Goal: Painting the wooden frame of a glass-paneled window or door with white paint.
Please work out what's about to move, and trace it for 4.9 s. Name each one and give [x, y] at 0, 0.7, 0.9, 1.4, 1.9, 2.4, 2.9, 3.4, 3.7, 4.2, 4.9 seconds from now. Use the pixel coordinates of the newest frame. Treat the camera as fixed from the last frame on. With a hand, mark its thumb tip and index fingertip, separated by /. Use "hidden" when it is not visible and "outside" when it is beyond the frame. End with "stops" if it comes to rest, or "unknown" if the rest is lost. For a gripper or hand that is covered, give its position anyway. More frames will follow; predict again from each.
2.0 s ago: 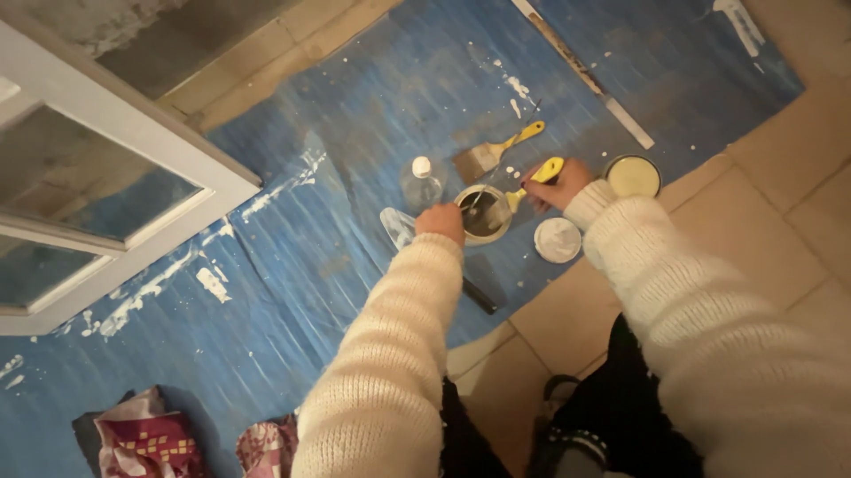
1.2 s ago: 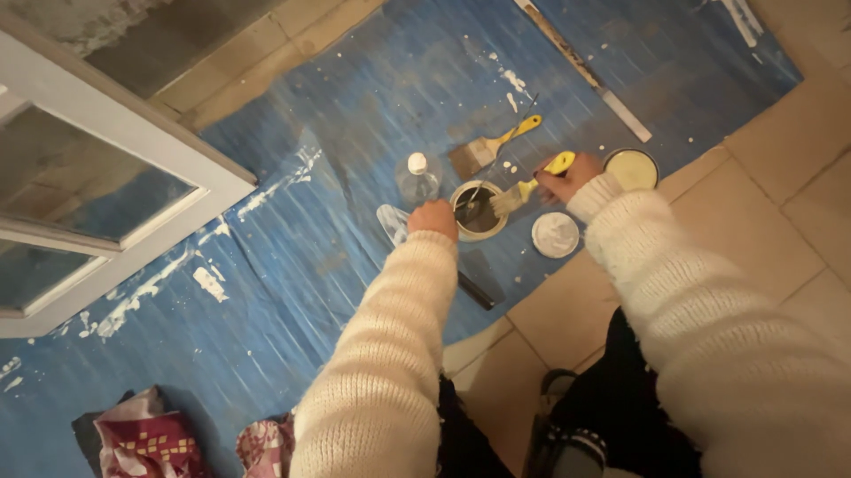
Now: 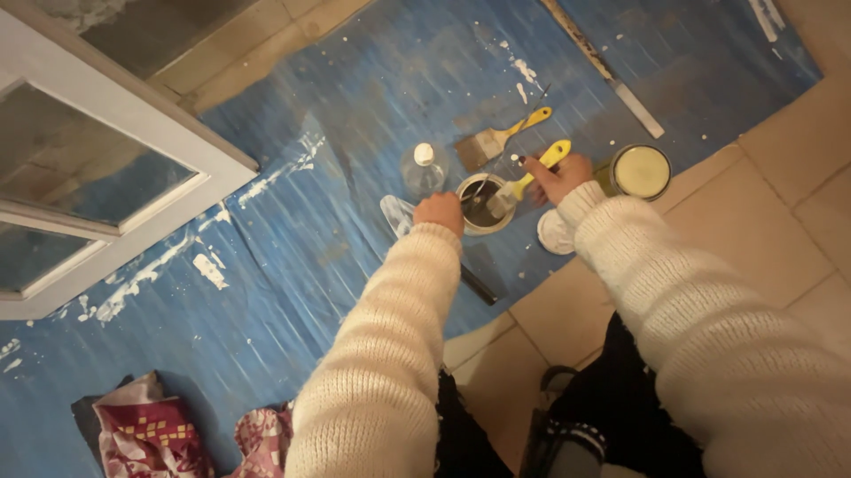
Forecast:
narrow yellow-handled paintbrush: [528, 178] [528, 173] [531, 171] [545, 158] [540, 164] [532, 165] [523, 181] [532, 172] [536, 163] [520, 175] [524, 155]
right hand: [526, 159]/[527, 163] [523, 164]/[532, 165] [528, 162]/[533, 164] [542, 144]/[548, 147] [534, 152]/[541, 149] [534, 169]/[529, 165] [525, 182]/[519, 179] [531, 171]/[530, 167] [533, 167]/[530, 164] [519, 179]/[517, 174] [521, 147]/[524, 153]

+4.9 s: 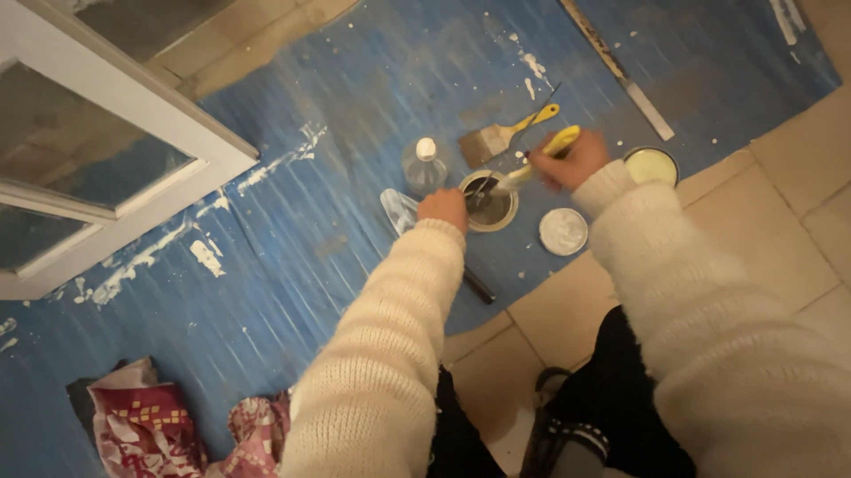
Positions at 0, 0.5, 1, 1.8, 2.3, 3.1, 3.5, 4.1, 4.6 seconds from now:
narrow yellow-handled paintbrush: [535, 163] [529, 173] [543, 165] [550, 161] [532, 183] [532, 166] [544, 151] [550, 139] [541, 164]
left hand: [455, 204]/[455, 203] [453, 202]/[455, 202] [453, 203]/[454, 202] [453, 201]/[452, 198] [455, 201]/[454, 199] [452, 188]/[450, 187] [445, 184]/[445, 180] [456, 186]/[453, 181] [454, 201]/[444, 181]
right hand: [532, 155]/[535, 161] [525, 156]/[525, 161] [541, 149]/[542, 154] [547, 149]/[546, 150] [535, 179]/[535, 174] [531, 163]/[532, 156] [536, 145]/[543, 133] [542, 123]/[559, 130] [536, 148]/[544, 154]

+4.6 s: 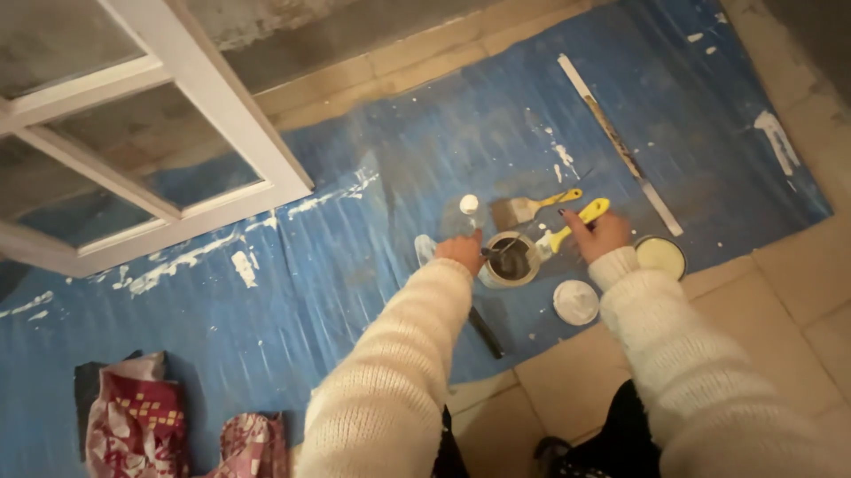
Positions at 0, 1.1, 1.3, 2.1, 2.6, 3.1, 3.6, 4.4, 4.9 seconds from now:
narrow yellow-handled paintbrush: [569, 230] [568, 238] [547, 242] [559, 244] [559, 236] [543, 243] [561, 237] [543, 248] [572, 231]
left hand: [483, 254]/[477, 234] [472, 253]/[472, 255] stops
right hand: [565, 214]/[572, 222] [563, 227]/[570, 231] [553, 231]/[556, 234] [563, 230]/[569, 233] [561, 227]/[564, 225] [548, 242]/[545, 236] [564, 235]/[562, 231] [546, 249]/[545, 241] [569, 233]/[572, 228]

